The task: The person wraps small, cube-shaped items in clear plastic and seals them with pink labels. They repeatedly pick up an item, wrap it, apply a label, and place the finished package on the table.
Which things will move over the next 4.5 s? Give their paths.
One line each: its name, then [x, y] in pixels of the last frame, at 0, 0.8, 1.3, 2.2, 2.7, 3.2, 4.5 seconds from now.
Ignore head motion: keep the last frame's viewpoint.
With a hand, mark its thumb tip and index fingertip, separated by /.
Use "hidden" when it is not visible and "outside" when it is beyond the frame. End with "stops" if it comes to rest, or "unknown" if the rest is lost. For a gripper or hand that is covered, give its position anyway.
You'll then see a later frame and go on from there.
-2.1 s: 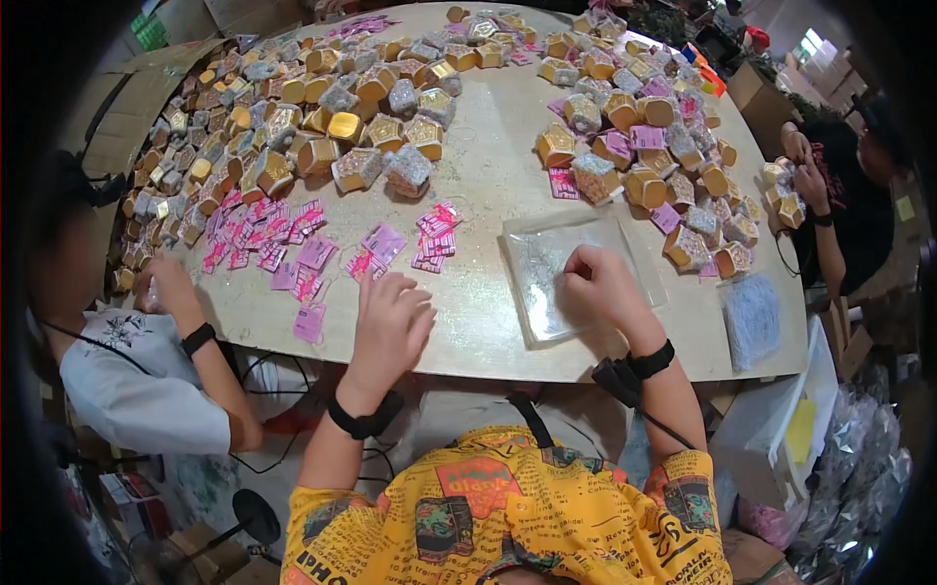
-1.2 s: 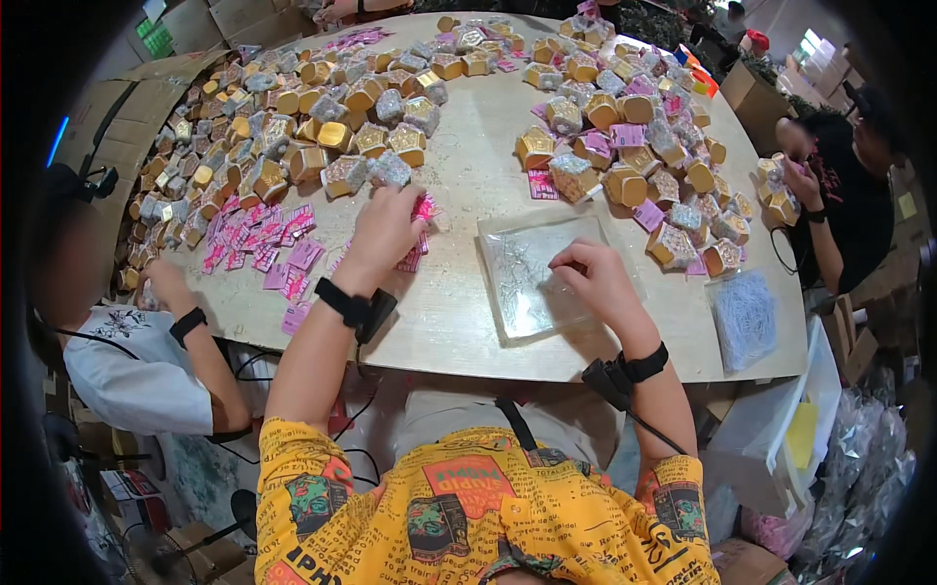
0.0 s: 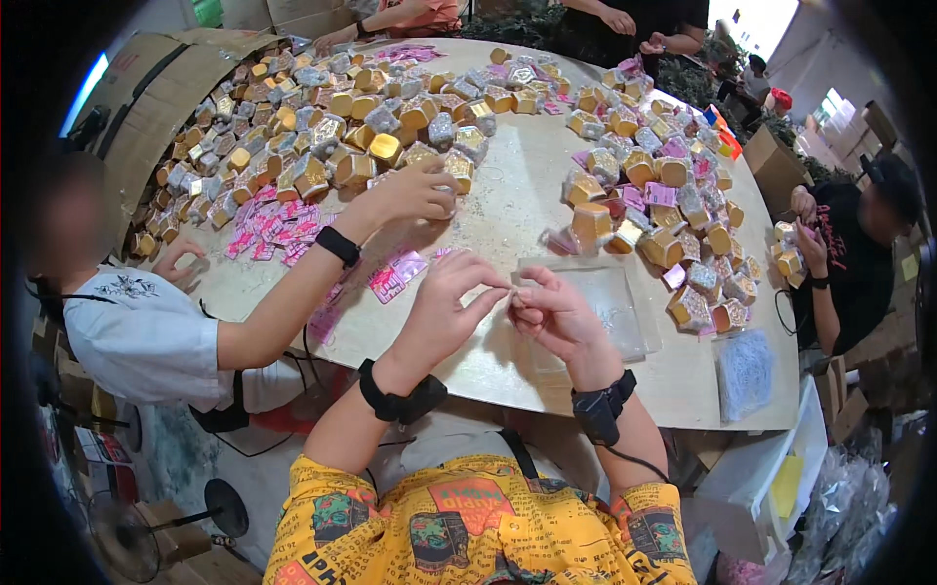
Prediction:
shallow clear plastic tray: [583, 310] [583, 310] [583, 310] [583, 310] [583, 310] [583, 310] [533, 314]
pink paper tag: [508, 294] hidden hidden hidden hidden [547, 351] [635, 275]
left hand: [498, 296]/[498, 283] [495, 289]/[497, 296] [485, 278]/[481, 278] [522, 320]/[523, 314] [521, 326]/[516, 319] [533, 323]/[548, 308] [463, 317]/[458, 302]
right hand: [524, 291]/[520, 271] [514, 299]/[510, 292] [508, 274]/[502, 276] [537, 322]/[535, 319] [537, 326]/[532, 321] [548, 324]/[543, 330] [656, 270]/[652, 266]

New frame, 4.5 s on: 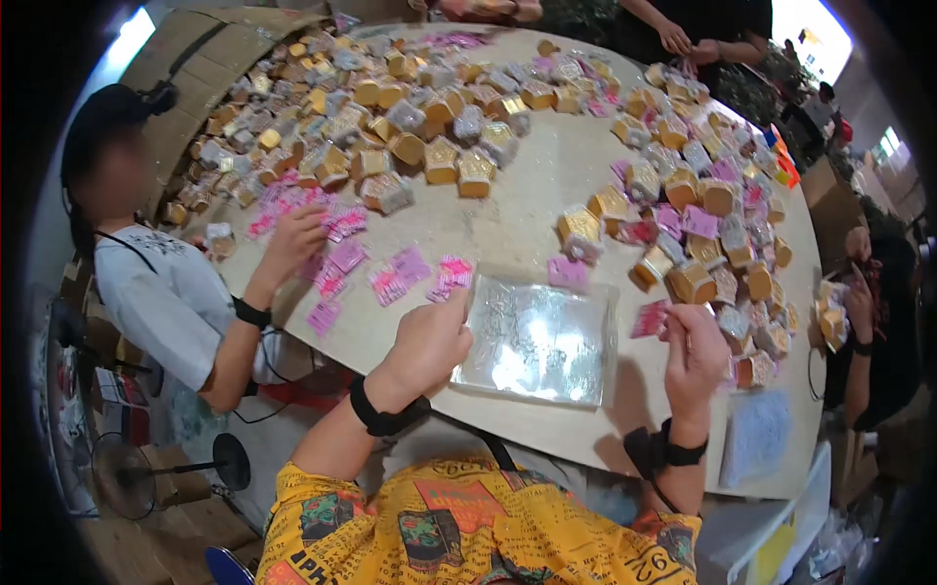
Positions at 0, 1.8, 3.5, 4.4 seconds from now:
gold glitter house ornament: [474, 173] [511, 237] [518, 246] [533, 253]
pink paper tag: [650, 319] hidden hidden [542, 293]
left hand: [462, 331]/[458, 314] [513, 263]/[518, 220] [504, 258]/[516, 220] [526, 283]/[532, 230]
right hand: [676, 316]/[671, 311] [564, 260]/[557, 244] [563, 270]/[561, 258] [558, 256]/[562, 262]

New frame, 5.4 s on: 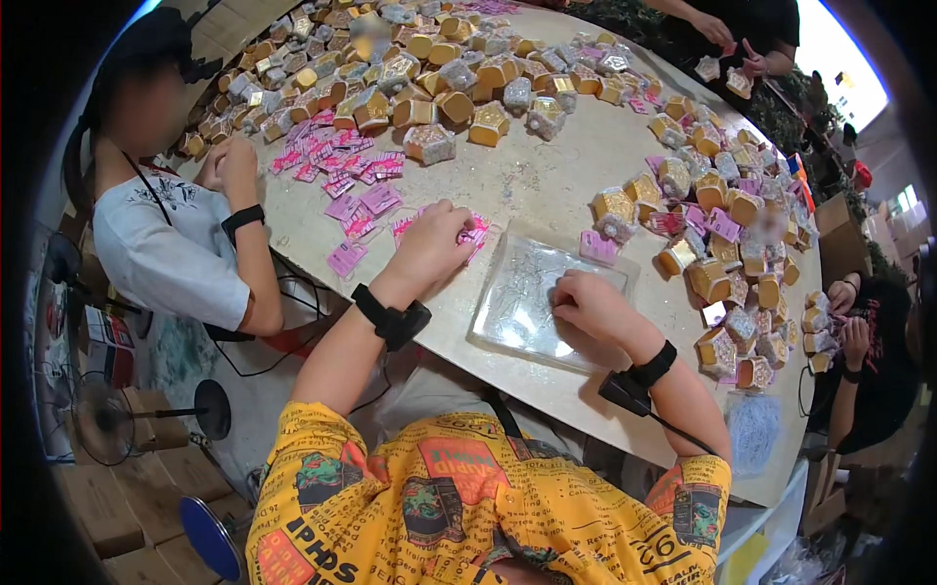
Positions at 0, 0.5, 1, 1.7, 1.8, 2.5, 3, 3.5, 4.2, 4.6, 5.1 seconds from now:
pink paper tag: [474, 230] [466, 219] [510, 232] [525, 245] [526, 245] [534, 250] [536, 253] [537, 238] [551, 251] [572, 245] [596, 240]
left hand: [469, 243]/[468, 226] [463, 245]/[462, 221] [487, 247]/[499, 233] [503, 253]/[516, 243] [504, 255]/[517, 244] [508, 256]/[523, 247] [508, 256]/[525, 250] [538, 255]/[539, 218] [547, 252]/[544, 248] [552, 259]/[567, 248] [566, 243]/[562, 237]
right hand: [558, 314]/[560, 306] [575, 304]/[575, 301] [592, 292]/[589, 283] [593, 306]/[592, 301] [596, 309]/[595, 304] [617, 258]/[620, 254] [622, 235]/[625, 230] [580, 241]/[586, 228] [574, 244]/[568, 242] [567, 268]/[562, 272] [587, 247]/[583, 239]

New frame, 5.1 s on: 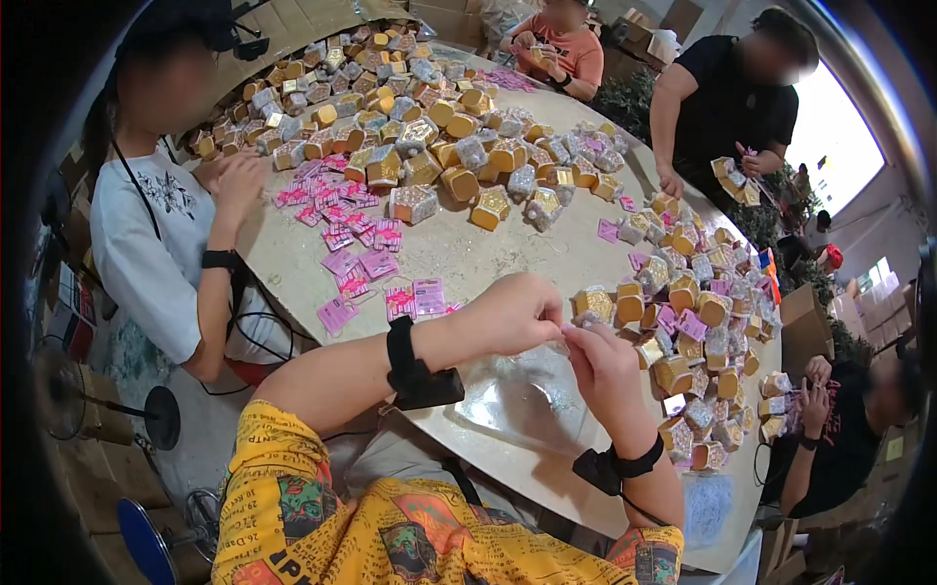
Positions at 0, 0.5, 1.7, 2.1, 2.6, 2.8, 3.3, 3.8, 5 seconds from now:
gold glitter house ornament: [490, 208] hidden [471, 282] [481, 290] [486, 289] [486, 290] [488, 291] [490, 294] hidden
pink paper tag: [579, 337] [599, 334] hidden hidden hidden hidden hidden [528, 320] hidden
left hand: [552, 338]/[549, 332] [514, 214]/[501, 194] [475, 309]/[480, 252] [478, 306]/[487, 256] [470, 304]/[492, 259] [470, 302]/[494, 259] [473, 302]/[494, 261] [480, 309]/[498, 264] [448, 339]/[456, 308]
right hand: [571, 344]/[569, 337] [604, 342]/[606, 334] [526, 302]/[525, 292] [527, 308]/[526, 301] [533, 311]/[531, 304] [534, 311]/[533, 304] [532, 310]/[531, 304] [529, 299]/[531, 295] [543, 391]/[547, 379]

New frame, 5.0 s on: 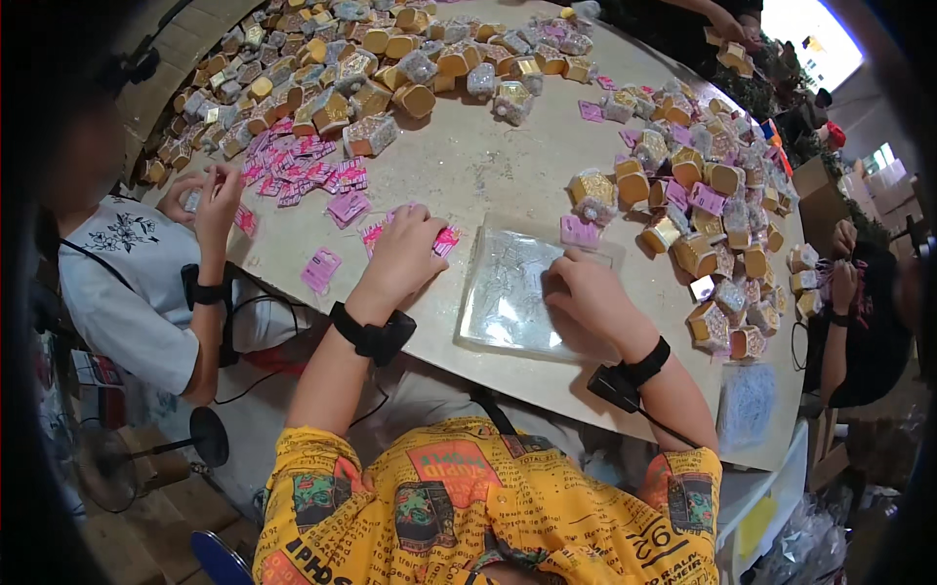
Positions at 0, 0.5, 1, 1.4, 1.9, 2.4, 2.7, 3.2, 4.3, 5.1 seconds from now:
pink paper tag: [444, 240] [428, 222] [489, 245] [524, 261] [523, 256] [530, 266] [530, 274] hidden hidden [562, 246]
left hand: [441, 262]/[442, 227] [436, 250]/[431, 207] [484, 277]/[488, 227] [510, 281]/[523, 251] [510, 273]/[526, 249] [519, 254]/[526, 242] [522, 272]/[540, 257] [508, 247]/[511, 243] [513, 265]/[543, 242] [548, 258]/[547, 261]
right hand: [556, 294]/[558, 280] [553, 290]/[556, 289] [567, 277]/[565, 273] [561, 236]/[566, 227] [551, 240]/[559, 233] [541, 242]/[541, 231] [543, 246]/[541, 233] [532, 247]/[511, 237] [532, 257]/[523, 261] [572, 279]/[567, 257]

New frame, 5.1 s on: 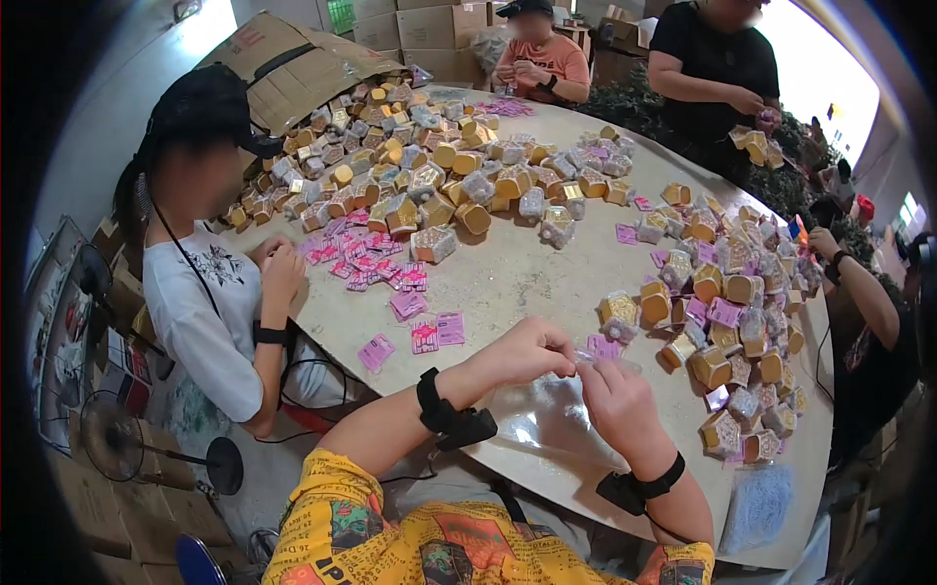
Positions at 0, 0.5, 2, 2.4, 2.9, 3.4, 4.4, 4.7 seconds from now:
gold glitter house ornament: [556, 227] [559, 226] [549, 296] [542, 293] [541, 293] [541, 289] [589, 320] [754, 240]
pink paper tag: [584, 360] [635, 322] hidden hidden hidden hidden [611, 351] hidden
left hand: [571, 370]/[570, 372] [556, 230]/[553, 213] [539, 280]/[542, 278] [539, 288]/[524, 274] [543, 289]/[522, 272] [549, 293]/[519, 268] [538, 301]/[529, 279] [500, 334]/[496, 302]
right hand: [590, 389]/[586, 370] [639, 346]/[641, 336] [587, 324]/[589, 320] [567, 322]/[572, 321] [567, 322]/[573, 325] [567, 322]/[574, 325] [613, 307]/[617, 315] [750, 255]/[759, 247]

